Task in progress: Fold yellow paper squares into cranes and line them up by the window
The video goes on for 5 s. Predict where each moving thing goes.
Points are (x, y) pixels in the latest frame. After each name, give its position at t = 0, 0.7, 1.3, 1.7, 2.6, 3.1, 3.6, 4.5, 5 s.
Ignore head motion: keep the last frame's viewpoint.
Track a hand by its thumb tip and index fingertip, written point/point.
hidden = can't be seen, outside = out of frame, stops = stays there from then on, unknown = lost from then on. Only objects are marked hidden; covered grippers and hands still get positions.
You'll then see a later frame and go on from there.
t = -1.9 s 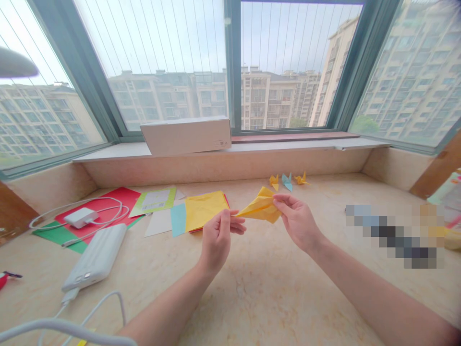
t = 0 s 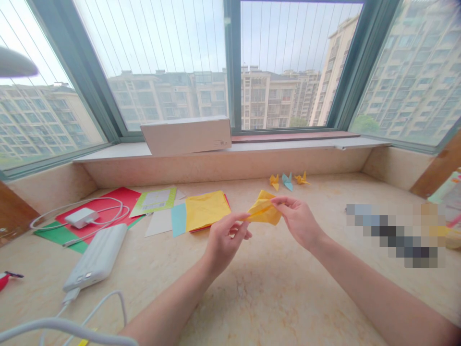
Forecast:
partly folded yellow origami paper: (264, 210) (264, 208) (264, 206) (263, 209) (255, 209) (259, 208) (263, 204) (245, 227) (248, 214)
left hand: (249, 223)/(250, 219) (246, 220)/(248, 213) (243, 217)/(247, 213) (250, 222)/(246, 211) (252, 219)/(252, 233) (253, 221)/(252, 239) (251, 222)/(255, 234) (243, 214)/(248, 211) (250, 223)/(251, 208)
right hand: (273, 202)/(271, 201) (274, 200)/(273, 201) (275, 199)/(275, 200) (272, 203)/(270, 205) (257, 221)/(253, 215) (259, 216)/(257, 213) (263, 213)/(259, 209) (257, 238)/(244, 226) (260, 231)/(250, 224)

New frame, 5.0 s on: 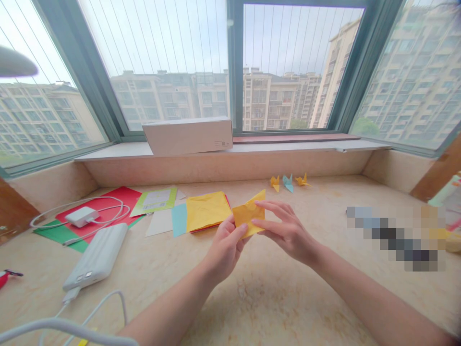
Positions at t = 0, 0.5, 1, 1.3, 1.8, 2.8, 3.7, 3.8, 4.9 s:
partly folded yellow origami paper: (249, 215) (254, 213) (263, 203) (264, 204) (262, 207) (259, 204) (260, 206) (259, 206) (266, 226)
left hand: (252, 224)/(253, 209) (256, 228)/(260, 212) (252, 221)/(261, 222) (255, 225)/(260, 218) (253, 224)/(258, 225) (250, 219)/(252, 231) (254, 222)/(257, 237) (256, 223)/(258, 237) (260, 229)/(260, 235)
right hand: (261, 232)/(251, 225) (258, 225)/(261, 225) (266, 217)/(270, 215) (266, 217)/(269, 216) (266, 215)/(275, 208) (270, 207)/(274, 199) (269, 208)/(263, 209) (268, 209)/(262, 210) (261, 222)/(261, 223)

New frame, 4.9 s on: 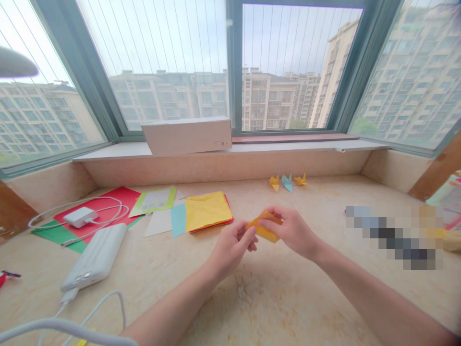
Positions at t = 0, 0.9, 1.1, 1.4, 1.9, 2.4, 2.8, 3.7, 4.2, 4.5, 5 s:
partly folded yellow origami paper: (265, 226) (264, 226) (264, 223) (261, 223) (262, 223) (261, 212) (267, 210) (270, 213) (268, 213) (257, 212) (256, 213)
left hand: (259, 229)/(259, 235) (251, 220)/(258, 222) (251, 219)/(258, 226) (249, 218)/(254, 227) (252, 222)/(254, 230) (248, 221)/(251, 225) (256, 229)/(260, 233) (265, 237)/(268, 252) (266, 235)/(268, 245) (260, 228)/(261, 237) (260, 228)/(262, 236)
right hand: (260, 222)/(260, 223) (266, 228)/(259, 227) (261, 230)/(258, 232) (262, 225)/(257, 227) (264, 222)/(258, 216) (255, 224)/(249, 217) (260, 218)/(257, 218) (266, 211)/(262, 214) (262, 214)/(257, 218) (259, 218)/(264, 203) (260, 220)/(260, 217)

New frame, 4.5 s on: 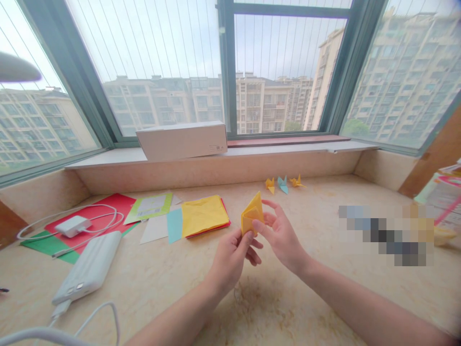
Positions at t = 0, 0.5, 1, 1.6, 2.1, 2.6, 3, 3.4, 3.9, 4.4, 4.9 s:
partly folded yellow origami paper: (253, 215) (252, 217) (250, 222) (251, 225) (248, 223) (253, 214) (256, 210) (257, 210) (259, 216) (259, 217) (256, 219)
left hand: (256, 231)/(257, 241) (255, 231)/(258, 239) (248, 226)/(258, 239) (245, 225)/(251, 233) (244, 222)/(248, 230) (251, 226)/(256, 233) (256, 230)/(259, 240) (257, 233)/(258, 242) (257, 231)/(258, 244) (256, 231)/(258, 244) (256, 232)/(251, 236)
right hand: (254, 221)/(259, 206) (256, 223)/(256, 220) (255, 230)/(249, 228) (258, 231)/(250, 230) (257, 224)/(250, 223) (258, 217)/(263, 205) (257, 218)/(253, 219) (257, 217)/(252, 220) (257, 218)/(247, 232) (259, 217)/(250, 226) (262, 213)/(268, 193)

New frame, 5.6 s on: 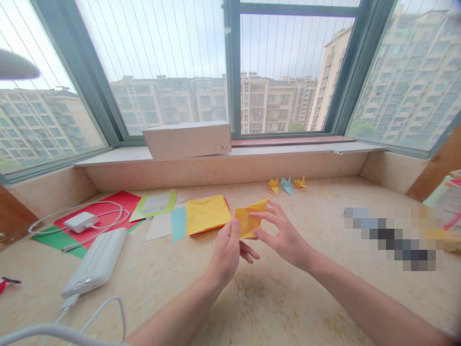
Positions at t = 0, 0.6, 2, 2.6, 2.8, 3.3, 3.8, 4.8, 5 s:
partly folded yellow origami paper: (250, 219) (253, 217) (255, 224) (260, 223) (261, 226) (261, 226) (262, 236) (267, 241) (267, 242)
left hand: (241, 218)/(249, 226) (248, 222)/(254, 230) (255, 230)/(253, 218) (252, 228)/(252, 217) (252, 230)/(255, 219) (255, 229)/(252, 217) (256, 229)/(259, 242) (261, 236)/(259, 247) (261, 237)/(258, 248)
right hand: (257, 230)/(251, 217) (257, 238)/(245, 238) (257, 232)/(256, 226) (272, 218)/(268, 208) (268, 223)/(266, 214) (265, 219)/(266, 215) (263, 224)/(263, 211) (262, 219)/(260, 220) (262, 219)/(260, 220)

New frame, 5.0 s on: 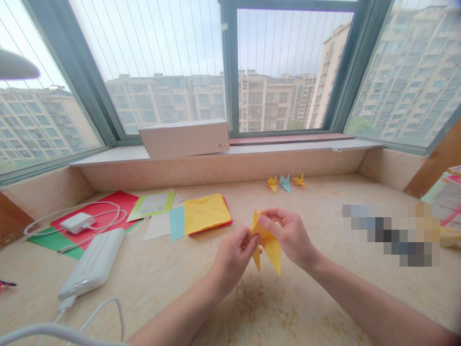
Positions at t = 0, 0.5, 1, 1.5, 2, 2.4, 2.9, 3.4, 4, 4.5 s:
partly folded yellow origami paper: (266, 240) (265, 242) (252, 231) (255, 231) (250, 233) (246, 228) (248, 226) (247, 225) (249, 219) (254, 218)
left hand: (260, 236)/(257, 247) (261, 235)/(260, 246) (248, 223)/(249, 232) (251, 225)/(249, 222) (251, 225)/(251, 226) (239, 217)/(249, 225) (233, 216)/(251, 221) (235, 215)/(243, 221) (235, 214)/(238, 215) (235, 213)/(242, 224)
right hand: (260, 217)/(258, 218) (259, 221)/(257, 224) (251, 229)/(254, 218) (256, 224)/(256, 224) (256, 229)/(251, 224) (262, 231)/(246, 220) (266, 229)/(248, 217) (258, 229)/(248, 219) (262, 219)/(255, 216) (263, 217)/(259, 209)

